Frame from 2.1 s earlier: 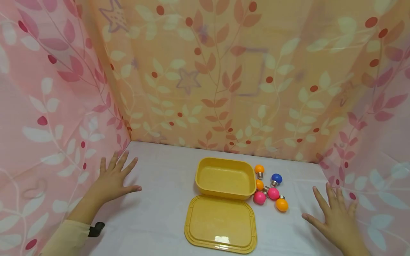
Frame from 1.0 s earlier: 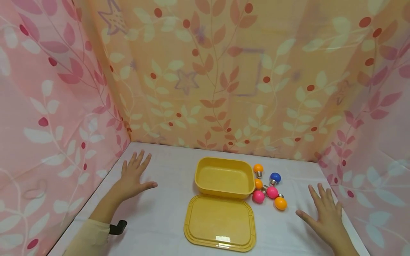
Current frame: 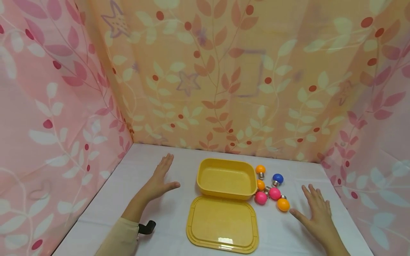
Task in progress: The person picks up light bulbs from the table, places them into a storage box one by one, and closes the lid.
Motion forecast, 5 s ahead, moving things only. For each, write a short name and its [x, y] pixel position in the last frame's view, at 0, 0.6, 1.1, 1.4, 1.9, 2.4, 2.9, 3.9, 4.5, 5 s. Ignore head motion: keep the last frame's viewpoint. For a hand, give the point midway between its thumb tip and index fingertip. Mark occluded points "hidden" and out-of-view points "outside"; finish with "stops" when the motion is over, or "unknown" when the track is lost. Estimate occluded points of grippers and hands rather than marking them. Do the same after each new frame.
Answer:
orange light bulb: [283, 205] [283, 205] [283, 205] [283, 205] [283, 205] [283, 205] [283, 204] [287, 200] [284, 193] [272, 188]
left hand: [175, 171] [187, 173] [194, 175] [197, 177] [200, 178] stops
right hand: [296, 199] [293, 199] [290, 199] [288, 200] [284, 199] [282, 200] [281, 205] [286, 200] [286, 195] [273, 189]

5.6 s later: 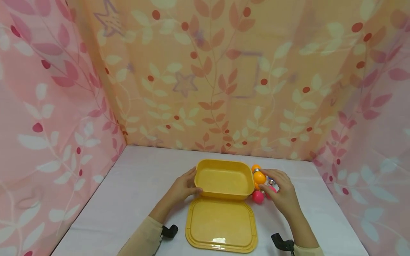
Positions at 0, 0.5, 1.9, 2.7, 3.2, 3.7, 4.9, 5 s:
orange light bulb: [259, 177] [244, 171] [212, 169] [208, 172] [203, 177] stops
right hand: [260, 180] [244, 173] [212, 170] [206, 172] [206, 172] [220, 173] [259, 178] [260, 177]

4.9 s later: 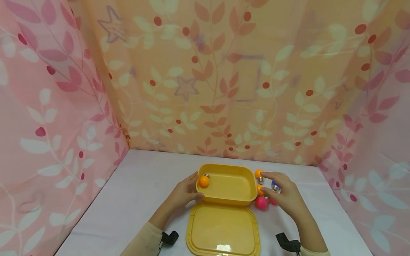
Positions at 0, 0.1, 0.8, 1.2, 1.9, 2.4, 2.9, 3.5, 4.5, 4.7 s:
pink light bulb: [274, 201] [274, 201] [274, 201] [274, 201] [274, 201] [274, 198] [274, 198] [276, 195] [274, 187] [271, 186]
right hand: [261, 183] [263, 182] [277, 181] [278, 191] [275, 197] [275, 198] [274, 199] [277, 197] [276, 188] [274, 187]

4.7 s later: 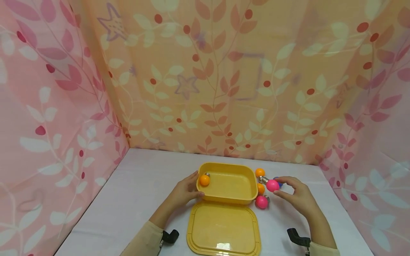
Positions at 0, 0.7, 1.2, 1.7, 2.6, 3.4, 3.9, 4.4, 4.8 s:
pink light bulb: [272, 186] [256, 185] [244, 177] [234, 172] [225, 174] [219, 174] [222, 179] [222, 174] [222, 174]
right hand: [275, 186] [257, 187] [245, 178] [233, 173] [224, 174] [219, 174] [219, 175] [222, 174] [228, 177]

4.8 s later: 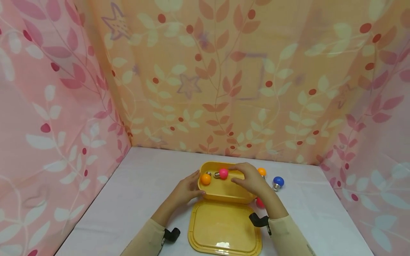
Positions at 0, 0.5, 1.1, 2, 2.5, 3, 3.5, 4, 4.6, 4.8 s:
blue light bulb: [278, 183] [278, 183] [278, 183] [278, 183] [278, 183] [279, 182] [279, 182] [283, 182] [283, 176] [281, 174]
right hand: [229, 176] [235, 184] [243, 183] [277, 176] [281, 178] [278, 182] [277, 184] [281, 182] [282, 176] [280, 175]

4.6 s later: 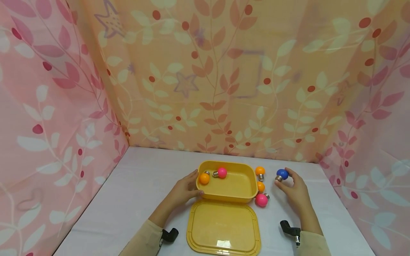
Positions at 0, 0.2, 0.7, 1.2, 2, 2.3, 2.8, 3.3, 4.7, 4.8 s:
blue light bulb: [282, 175] [280, 173] [277, 169] [258, 168] [242, 172] [236, 173] [232, 175] [230, 178] stops
right hand: [281, 175] [279, 173] [274, 170] [256, 170] [240, 174] [236, 175] [232, 178] [228, 179] [260, 187] [261, 189]

